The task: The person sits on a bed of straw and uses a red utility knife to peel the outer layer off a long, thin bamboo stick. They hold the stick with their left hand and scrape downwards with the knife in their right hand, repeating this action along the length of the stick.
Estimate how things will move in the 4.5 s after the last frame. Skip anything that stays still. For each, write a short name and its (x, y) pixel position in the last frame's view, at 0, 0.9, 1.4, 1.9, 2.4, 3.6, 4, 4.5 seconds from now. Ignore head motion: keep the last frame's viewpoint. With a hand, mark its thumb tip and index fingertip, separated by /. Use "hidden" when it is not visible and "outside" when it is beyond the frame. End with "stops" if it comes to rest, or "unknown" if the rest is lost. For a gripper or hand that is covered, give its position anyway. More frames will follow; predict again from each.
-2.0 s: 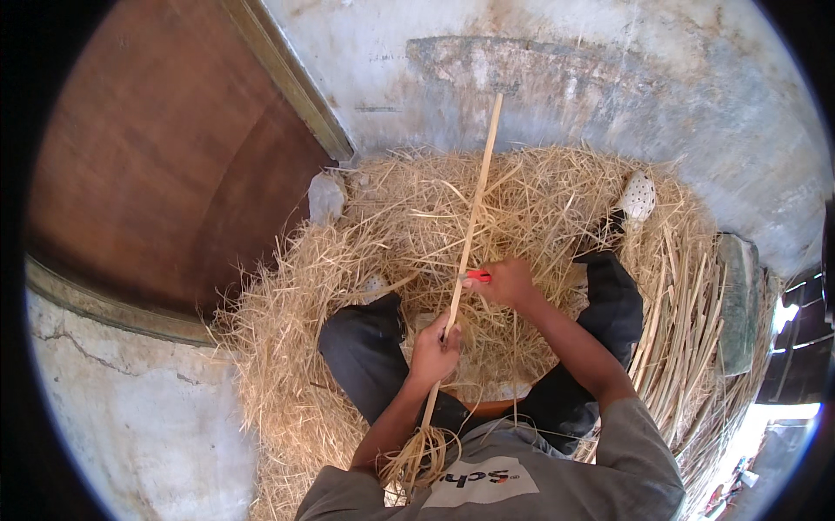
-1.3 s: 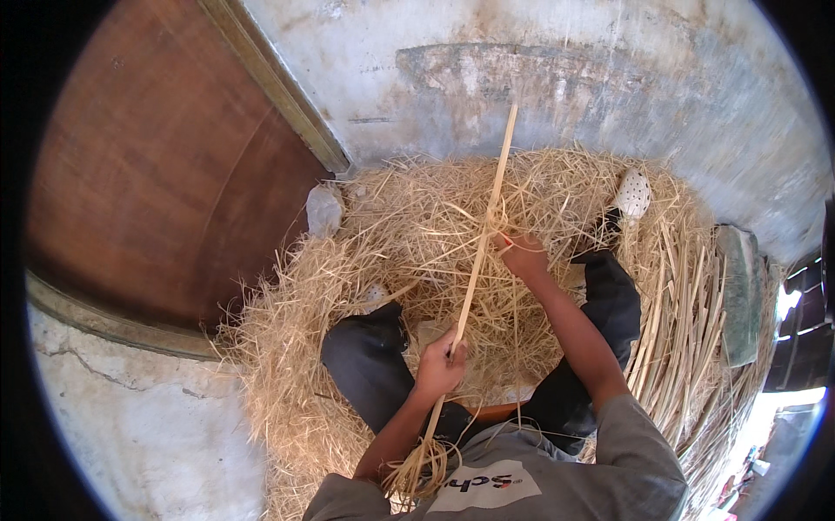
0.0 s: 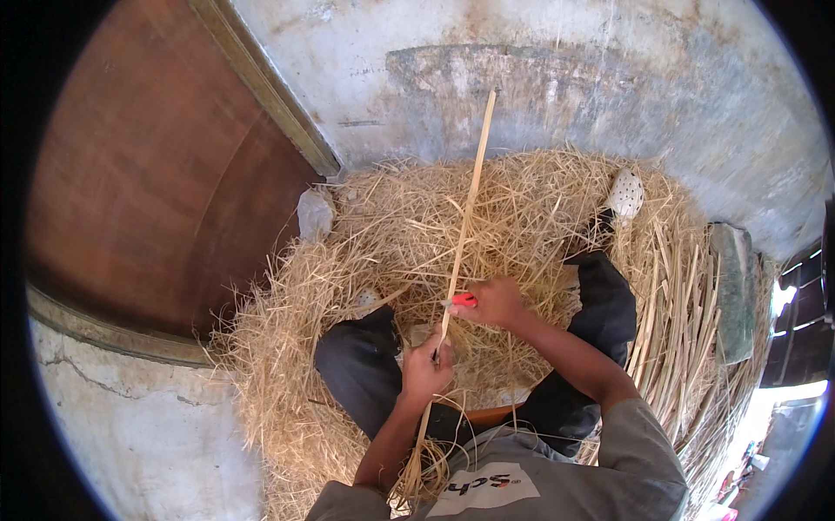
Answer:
long thin bamboo stick: (455, 271) (446, 270) (457, 271) (460, 276) (457, 277) (476, 281) (458, 269) (469, 278)
red utility knife: (463, 301) (467, 292) (478, 275) (481, 271) (466, 313) (511, 239) (470, 311) (490, 260)
left hand: (445, 343)/(442, 325) (447, 333)/(445, 312) (450, 340)/(451, 319) (454, 346)/(454, 325) (446, 338)/(457, 324) (466, 347)/(469, 325) (457, 338)/(458, 317) (460, 351)/(463, 330)
right hand: (454, 305)/(478, 289) (453, 308)/(477, 294) (458, 296)/(486, 287) (464, 286)/(489, 284) (454, 313)/(477, 301) (495, 233)/(513, 249) (459, 315)/(483, 304) (471, 272)/(495, 271)

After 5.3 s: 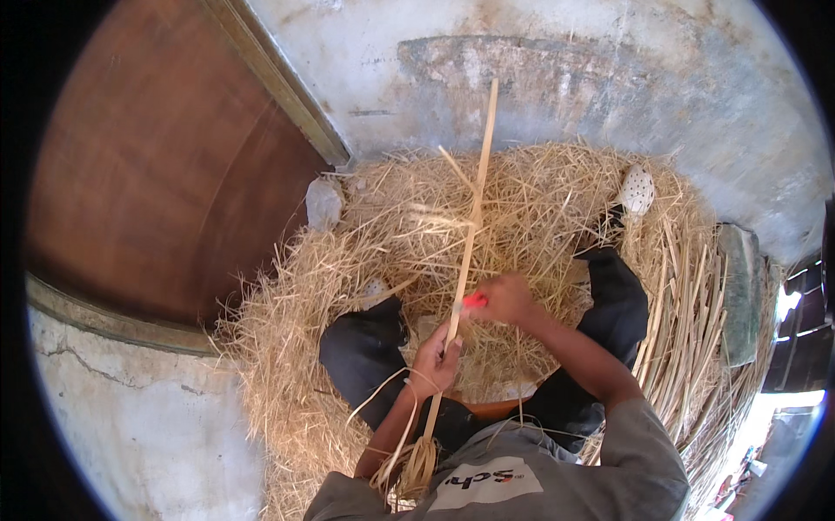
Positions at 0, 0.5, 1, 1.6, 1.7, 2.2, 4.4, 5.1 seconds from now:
long thin bamboo stick: (465, 266) (468, 270) (472, 263) (468, 260) (470, 265) (481, 278) (481, 276) (469, 270)
red utility knife: (475, 302) (478, 289) (482, 287) (481, 294) (489, 267) (512, 240) (507, 245) (482, 284)
right hand: (463, 301)/(484, 288) (468, 297)/(492, 283) (472, 283)/(496, 275) (467, 300)/(491, 289) (470, 283)/(495, 273) (496, 242)/(517, 246) (490, 254)/(509, 252) (467, 296)/(492, 290)

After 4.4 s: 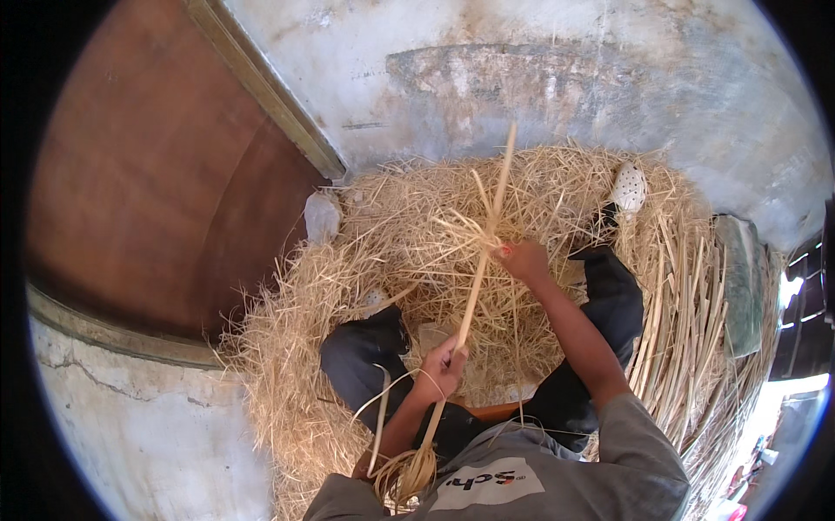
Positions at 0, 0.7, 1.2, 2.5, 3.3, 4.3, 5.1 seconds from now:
long thin bamboo stick: (478, 280) (466, 275) (484, 275) (461, 276) (461, 277) (462, 276) (476, 282)
red utility knife: (504, 249) (480, 288) (514, 239) (469, 307) (470, 298) (467, 317) (496, 258)
left hand: (466, 348)/(469, 329) (461, 344)/(459, 323) (470, 351)/(470, 327) (449, 350)/(446, 323) (450, 349)/(447, 324) (451, 345)/(449, 322) (461, 352)/(459, 329)
right hand: (487, 258)/(506, 255) (465, 300)/(490, 294) (502, 242)/(516, 240) (459, 313)/(488, 302) (460, 299)/(488, 294) (458, 318)/(487, 311) (482, 265)/(511, 269)

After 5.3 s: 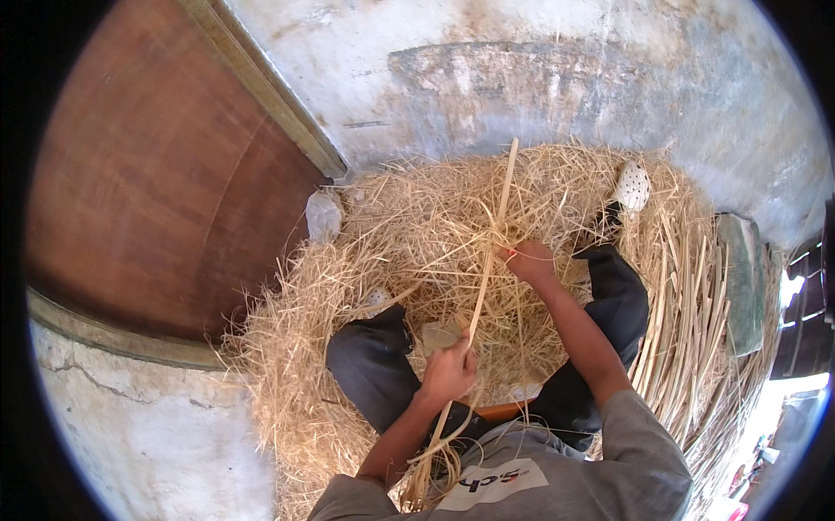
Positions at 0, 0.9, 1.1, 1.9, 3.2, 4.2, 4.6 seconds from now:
long thin bamboo stick: (484, 283) (463, 266) (472, 272) (469, 273) (469, 275) (469, 267) (458, 271)
red utility knife: (509, 253) (474, 305) (486, 277) (478, 299) (475, 305) (484, 302) (476, 306)
left hand: (469, 353)/(465, 332) (461, 334)/(461, 316) (461, 345)/(460, 330) (457, 349)/(455, 331) (453, 346)/(451, 324) (460, 335)/(462, 318) (457, 330)/(462, 314)
right hand: (494, 249)/(522, 264) (463, 308)/(489, 297) (471, 291)/(500, 287) (467, 302)/(495, 292) (464, 303)/(486, 298) (471, 314)/(499, 303) (461, 319)/(490, 309)

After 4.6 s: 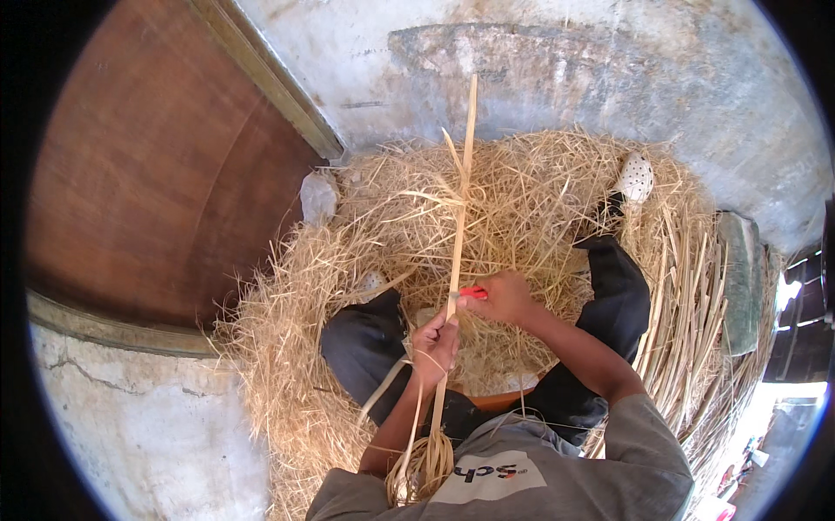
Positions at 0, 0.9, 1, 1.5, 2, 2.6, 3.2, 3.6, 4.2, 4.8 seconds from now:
long thin bamboo stick: (457, 257) (466, 261) (466, 262) (482, 265) (457, 262) (485, 268) (480, 267) (482, 267) (471, 267) (481, 268)
red utility knife: (474, 293) (476, 295) (476, 286) (517, 229) (474, 287) (512, 231) (507, 236) (512, 232) (482, 284) (508, 235)
left hand: (454, 318)/(459, 301) (460, 330)/(464, 313) (460, 328)/(464, 311) (468, 335)/(473, 319) (459, 323)/(459, 299) (463, 335)/(467, 318) (465, 337)/(471, 321) (463, 336)/(469, 319) (461, 338)/(466, 319) (468, 341)/(475, 323)
right hand: (458, 306)/(488, 297) (464, 301)/(489, 288) (464, 296)/(489, 282) (502, 226)/(523, 239) (462, 290)/(487, 279) (483, 245)/(507, 257) (488, 245)/(508, 246) (485, 248)/(509, 256) (471, 283)/(494, 280) (491, 243)/(512, 248)

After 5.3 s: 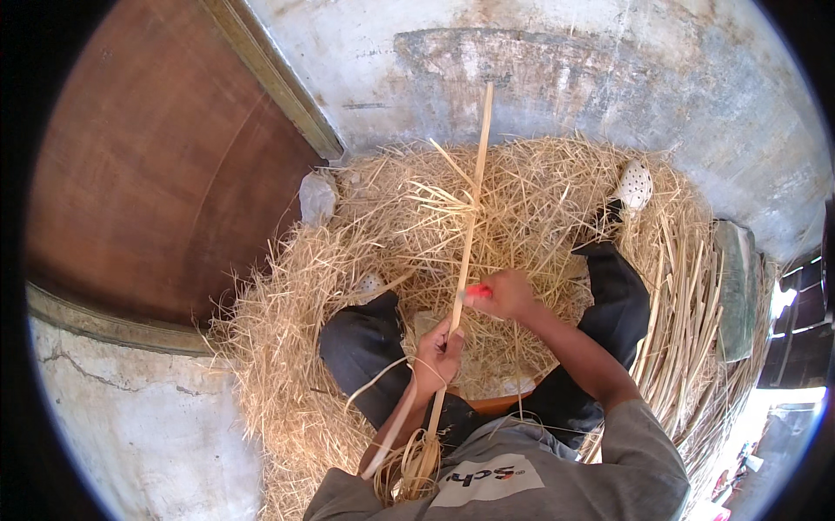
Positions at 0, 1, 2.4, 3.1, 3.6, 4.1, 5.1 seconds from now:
long thin bamboo stick: (465, 264) (471, 268) (469, 259) (468, 259) (469, 266) (474, 268) (358, 206)
red utility knife: (478, 292) (486, 276) (478, 292) (477, 294) (485, 268) (492, 256) (503, 259)
left hand: (462, 332)/(464, 313) (460, 345)/(462, 323) (462, 339)/(459, 315) (461, 340)/(460, 320) (466, 347)/(464, 322) (469, 350)/(472, 327) (384, 252)/(368, 220)
right hand: (465, 302)/(484, 293) (469, 285)/(493, 284) (464, 299)/(490, 287) (464, 298)/(486, 289) (479, 265)/(499, 269) (484, 262)/(506, 259) (489, 258)/(504, 266)

